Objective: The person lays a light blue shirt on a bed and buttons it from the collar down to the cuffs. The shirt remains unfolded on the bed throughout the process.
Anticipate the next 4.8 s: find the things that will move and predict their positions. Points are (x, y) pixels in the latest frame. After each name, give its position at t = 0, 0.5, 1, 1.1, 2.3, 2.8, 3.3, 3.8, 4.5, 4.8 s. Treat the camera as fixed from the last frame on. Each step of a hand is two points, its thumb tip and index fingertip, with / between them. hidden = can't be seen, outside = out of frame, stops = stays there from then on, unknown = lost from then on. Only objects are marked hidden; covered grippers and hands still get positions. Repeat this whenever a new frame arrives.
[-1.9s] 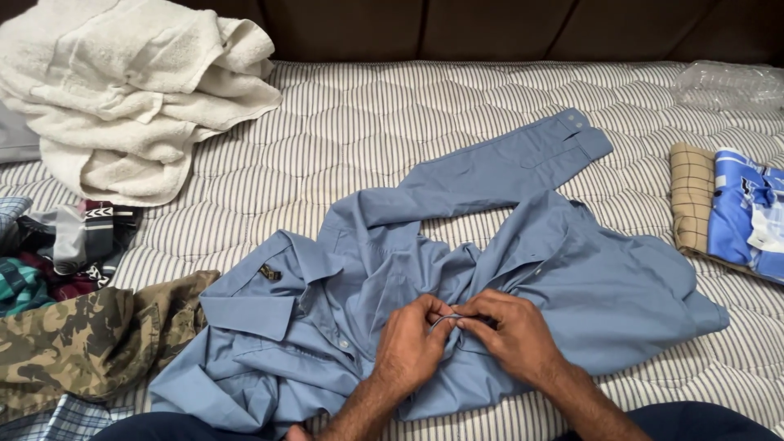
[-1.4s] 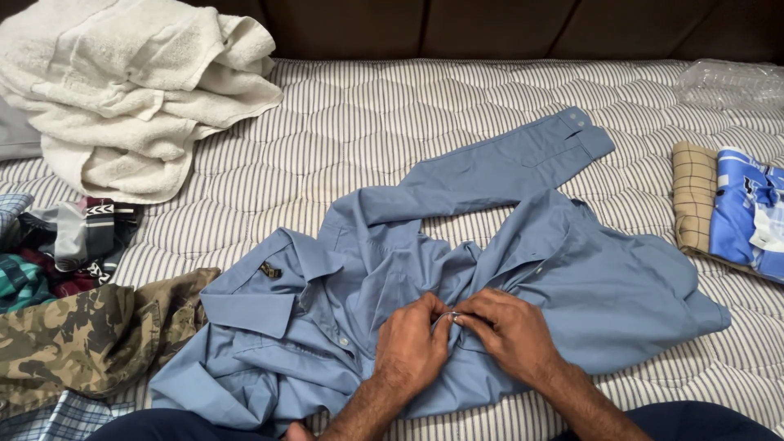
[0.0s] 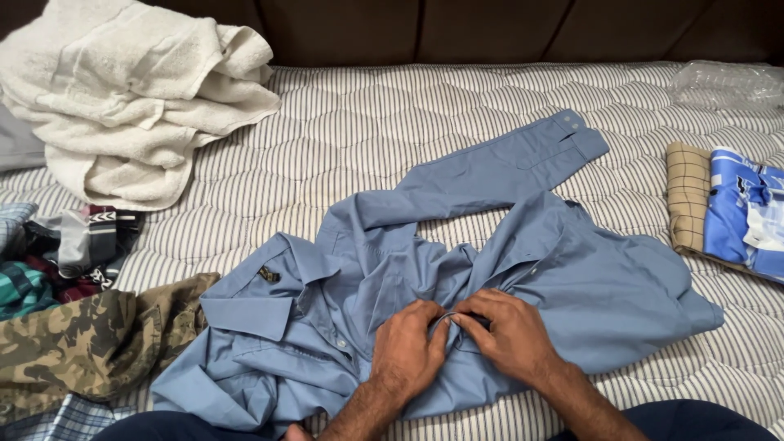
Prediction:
light blue button-up shirt: (432, 289) (435, 288) (431, 290) (432, 291) (432, 287) (433, 286) (434, 285) (430, 282) (442, 251) (428, 272)
left hand: (445, 322)/(440, 317) (449, 325)/(447, 314) (448, 323)/(445, 313) (448, 324)/(444, 308) (447, 320)/(445, 306) (414, 306)/(426, 282) (466, 336)/(443, 325) (429, 323)/(429, 289) (411, 271)/(398, 211) (360, 295)/(385, 252)
right hand: (458, 319)/(459, 312) (462, 324)/(461, 314) (458, 324)/(467, 319) (458, 324)/(464, 314) (460, 323)/(462, 310) (473, 308)/(478, 285) (490, 316)/(500, 300) (497, 308)/(505, 256) (498, 285)/(510, 247) (497, 302)/(505, 260)

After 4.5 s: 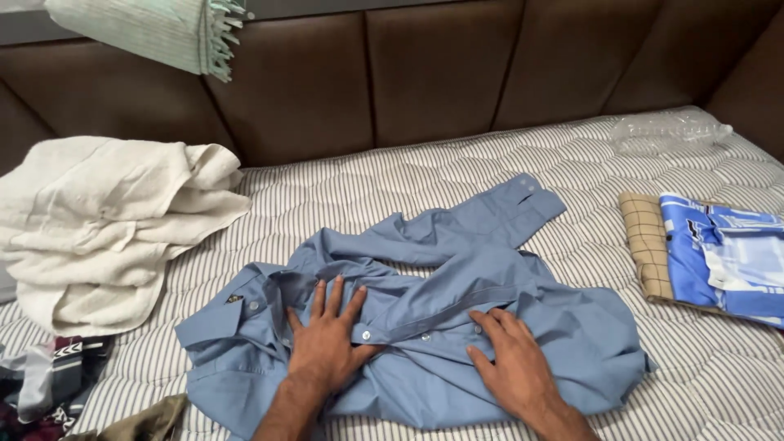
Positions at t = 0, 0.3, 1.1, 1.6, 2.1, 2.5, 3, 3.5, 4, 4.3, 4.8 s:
light blue button-up shirt: (410, 321) (399, 344) (381, 339) (381, 339) (378, 342) (376, 345) (381, 348) (379, 348) (376, 349) (374, 353) (375, 356)
left hand: (382, 346)/(362, 285) (332, 380)/(355, 328) (396, 372)/(383, 345) (401, 372)/(400, 358) (402, 374)/(403, 361) (401, 372)/(398, 367) (412, 376)/(410, 370) (413, 369)/(412, 372) (412, 371)/(413, 377) (414, 381)/(411, 387) (414, 384)/(413, 389)
right hand: (471, 349)/(476, 307) (471, 368)/(475, 321) (527, 322)/(513, 295) (418, 385)/(416, 373) (421, 405)/(413, 379) (430, 382)/(423, 367) (435, 386)/(431, 372) (432, 382)/(428, 371) (426, 402)/(421, 386) (429, 400)/(431, 390) (425, 400)/(427, 392)

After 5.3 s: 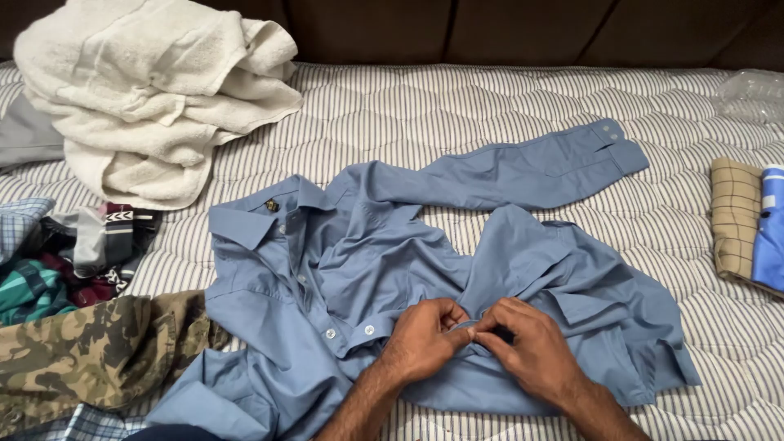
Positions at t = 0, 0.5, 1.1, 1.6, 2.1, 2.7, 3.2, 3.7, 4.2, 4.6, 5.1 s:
left hand: (470, 336)/(459, 328) (471, 332)/(461, 324) (467, 327)/(467, 322) (466, 318)/(464, 312) (456, 322)/(461, 308) (455, 340)/(473, 307) (483, 333)/(467, 328) (492, 327)/(486, 321) (487, 324)/(485, 321) (482, 319)/(480, 325) (484, 325)/(481, 330)
right hand: (479, 336)/(484, 329) (473, 333)/(472, 303) (476, 329)/(487, 324) (480, 325)/(486, 316) (482, 324)/(488, 313) (505, 323)/(505, 301) (504, 340)/(504, 321) (510, 333)/(507, 319) (503, 335)/(501, 324) (505, 335)/(502, 326) (503, 339)/(502, 332)

